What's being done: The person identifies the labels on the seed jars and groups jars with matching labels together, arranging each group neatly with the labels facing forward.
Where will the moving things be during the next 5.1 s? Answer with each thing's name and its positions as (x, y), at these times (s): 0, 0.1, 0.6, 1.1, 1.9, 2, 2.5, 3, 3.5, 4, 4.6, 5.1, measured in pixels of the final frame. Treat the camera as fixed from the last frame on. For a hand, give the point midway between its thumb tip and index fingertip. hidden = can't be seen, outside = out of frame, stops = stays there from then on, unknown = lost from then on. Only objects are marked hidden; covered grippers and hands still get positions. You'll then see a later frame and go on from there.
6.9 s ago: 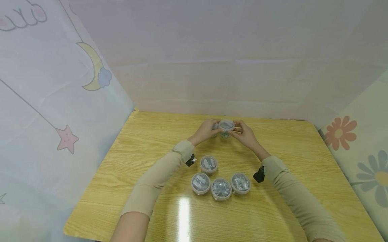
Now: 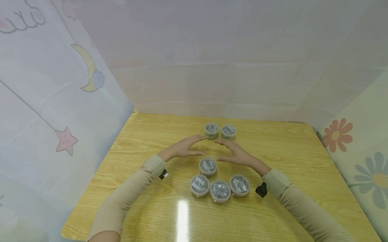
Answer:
seed jar with red label: (208, 167) (208, 167) (208, 167) (208, 167) (208, 167) (208, 167) (208, 167) (209, 167) (209, 163) (211, 157) (213, 154) (214, 151)
left hand: (210, 146) (209, 147) (210, 150) (210, 153) (209, 161) (209, 162) (209, 165) (209, 165) (210, 161) (212, 153) (212, 149) (214, 147)
right hand: (220, 150) (220, 151) (219, 154) (218, 158) (218, 163) (217, 164) (217, 166) (216, 166) (217, 162) (220, 155) (221, 151) (222, 147)

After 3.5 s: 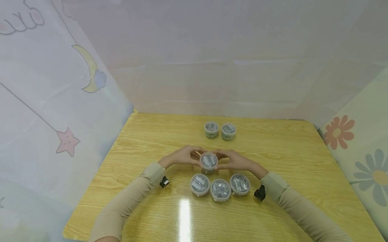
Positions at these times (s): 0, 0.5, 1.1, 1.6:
seed jar with red label: (209, 163) (210, 156) (212, 153) (213, 150)
left hand: (209, 160) (211, 152) (212, 148) (214, 146)
right hand: (217, 162) (219, 154) (220, 150) (222, 146)

